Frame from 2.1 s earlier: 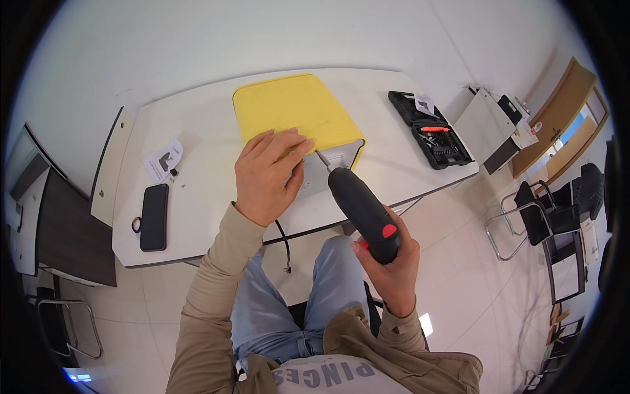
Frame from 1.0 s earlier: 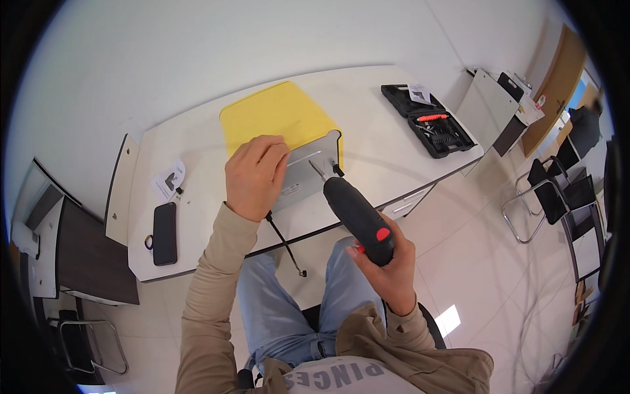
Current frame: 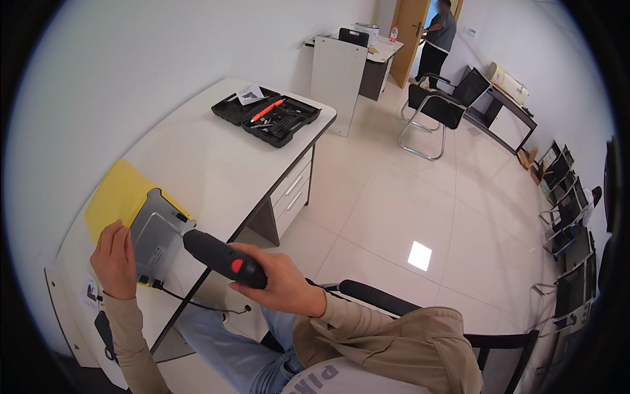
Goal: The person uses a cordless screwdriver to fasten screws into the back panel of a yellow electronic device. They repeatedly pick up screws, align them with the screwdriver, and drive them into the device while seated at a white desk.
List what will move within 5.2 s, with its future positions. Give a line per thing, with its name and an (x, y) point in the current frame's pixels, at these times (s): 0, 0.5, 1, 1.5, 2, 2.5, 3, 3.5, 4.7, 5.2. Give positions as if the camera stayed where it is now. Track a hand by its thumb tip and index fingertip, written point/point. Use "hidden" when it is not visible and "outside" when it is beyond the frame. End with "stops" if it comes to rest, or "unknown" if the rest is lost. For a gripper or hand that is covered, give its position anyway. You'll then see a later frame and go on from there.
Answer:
black and red cordless screwdriver: (222, 257) (229, 256) (231, 256) (229, 260) (227, 261) (227, 261) (230, 259) (249, 246) (247, 272) (243, 279)
left hand: (126, 234)/(124, 230) (126, 231)/(125, 230) (123, 233)/(125, 235) (125, 232)/(124, 234) (127, 233)/(125, 233) (128, 234)/(126, 232) (128, 238)/(124, 239) (114, 296)/(107, 295) (131, 296)/(129, 293) (134, 296)/(127, 288)
right hand: (235, 285)/(231, 243) (240, 284)/(235, 244) (242, 285)/(238, 246) (240, 288)/(237, 248) (240, 289)/(235, 249) (239, 288)/(234, 249) (240, 285)/(236, 246) (257, 276)/(255, 243) (261, 301)/(254, 275) (258, 308)/(252, 282)

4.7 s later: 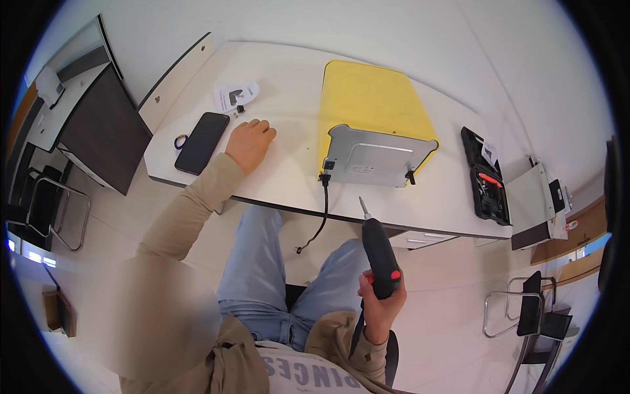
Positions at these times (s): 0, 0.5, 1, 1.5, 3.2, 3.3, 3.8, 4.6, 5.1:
black and red cordless screwdriver: (379, 254) (372, 255) (417, 257) (369, 248) (351, 242) stops
left hand: (265, 141)/(267, 139) (272, 146)/(277, 135) (325, 181)/(313, 153) (318, 185)/(318, 161) (319, 200)/(328, 172) (319, 200)/(328, 172) (319, 201)/(328, 173) (330, 189)/(344, 123) (322, 167)/(345, 125)
right hand: (359, 280)/(378, 261) (352, 282)/(372, 263) (395, 276)/(402, 270) (350, 274)/(362, 262) (327, 268)/(344, 253) (326, 268)/(344, 252) (327, 267)/(351, 247) (327, 264)/(358, 240) (324, 263)/(358, 238)

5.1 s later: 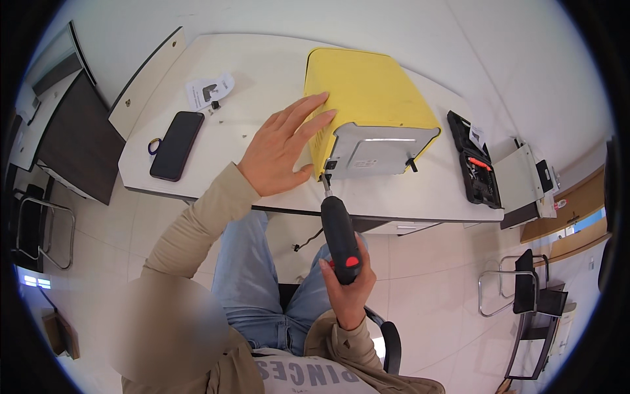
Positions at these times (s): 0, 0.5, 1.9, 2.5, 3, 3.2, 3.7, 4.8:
left hand: (307, 162)/(331, 115) (311, 183)/(320, 175) (313, 175)/(310, 174) (310, 179)/(309, 173) (309, 181)/(310, 172) (309, 182)/(309, 172) stops
right hand: (317, 263)/(351, 235) (321, 267)/(351, 238) (323, 272)/(350, 246) (334, 263)/(359, 235) (330, 262)/(360, 231) (329, 261)/(363, 230) (326, 263)/(359, 232) (325, 262)/(363, 229)

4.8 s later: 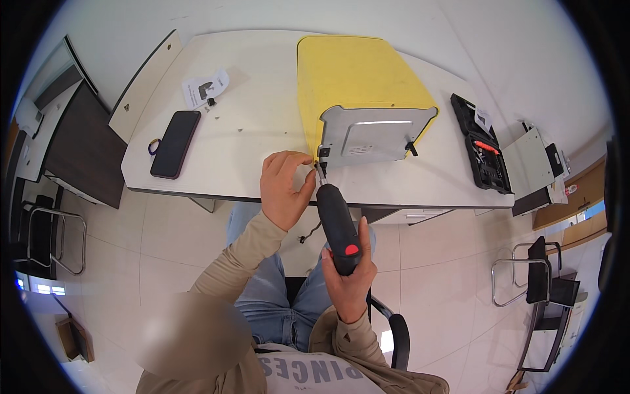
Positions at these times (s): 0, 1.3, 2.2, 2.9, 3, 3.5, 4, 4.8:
black and red cordless screwdriver: (338, 226) (340, 224) (340, 224) (337, 226) (336, 225) (338, 227) (358, 226) (359, 226)
right hand: (327, 253)/(364, 217) (326, 252)/(374, 215) (327, 251)/(374, 217) (322, 252)/(368, 219) (323, 251)/(369, 219) (324, 253)/(369, 221) (338, 253)/(386, 220) (341, 253)/(387, 222)

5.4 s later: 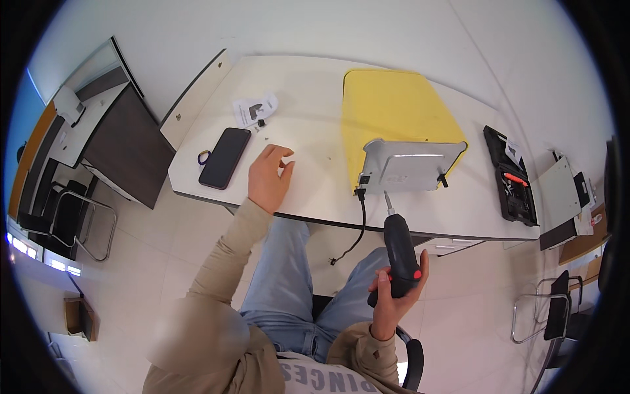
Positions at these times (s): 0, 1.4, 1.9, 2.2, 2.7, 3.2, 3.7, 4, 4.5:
black and red cordless screwdriver: (401, 251) (376, 273) (378, 273) (380, 271) (389, 276) (425, 238) (431, 221) (432, 220) (440, 219)
small metal screw: hidden (361, 199) (357, 201) (358, 199) (368, 215) (426, 160) (418, 144) stops
left hand: (294, 166)/(291, 156) (348, 195)/(354, 198) (344, 194)/(352, 199) (345, 194)/(352, 199) (360, 207)/(364, 206) (418, 158)/(425, 159) (412, 144)/(420, 145) (409, 142)/(418, 143) (413, 143)/(423, 145)
right hand: (381, 275)/(424, 251) (360, 301)/(415, 270) (361, 298)/(415, 268) (364, 298)/(415, 266) (376, 302)/(423, 267) (402, 265)/(454, 240) (411, 250)/(466, 220) (413, 252)/(466, 219) (422, 248)/(479, 217)

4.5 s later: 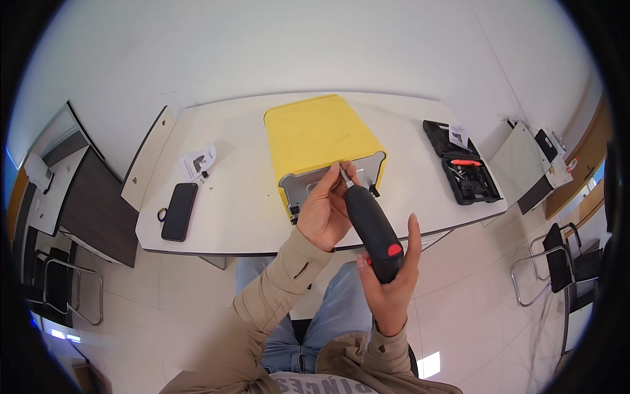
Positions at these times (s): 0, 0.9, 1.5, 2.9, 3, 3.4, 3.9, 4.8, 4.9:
black and red cordless screwdriver: (372, 230) (375, 229) (381, 219) (385, 228) (385, 229) (385, 229) (385, 229) (378, 229) (379, 229)
left hand: (331, 165)/(344, 164) (333, 168)/(346, 163) (333, 167)/(347, 165) (330, 178)/(338, 155) stops
right hand: (361, 260)/(413, 217) (364, 259)/(418, 213) (378, 254)/(421, 192) (376, 259)/(430, 212) (377, 261)/(430, 213) (370, 260)/(428, 214) (370, 263)/(427, 215) (365, 261)/(415, 217) (365, 261)/(415, 217)

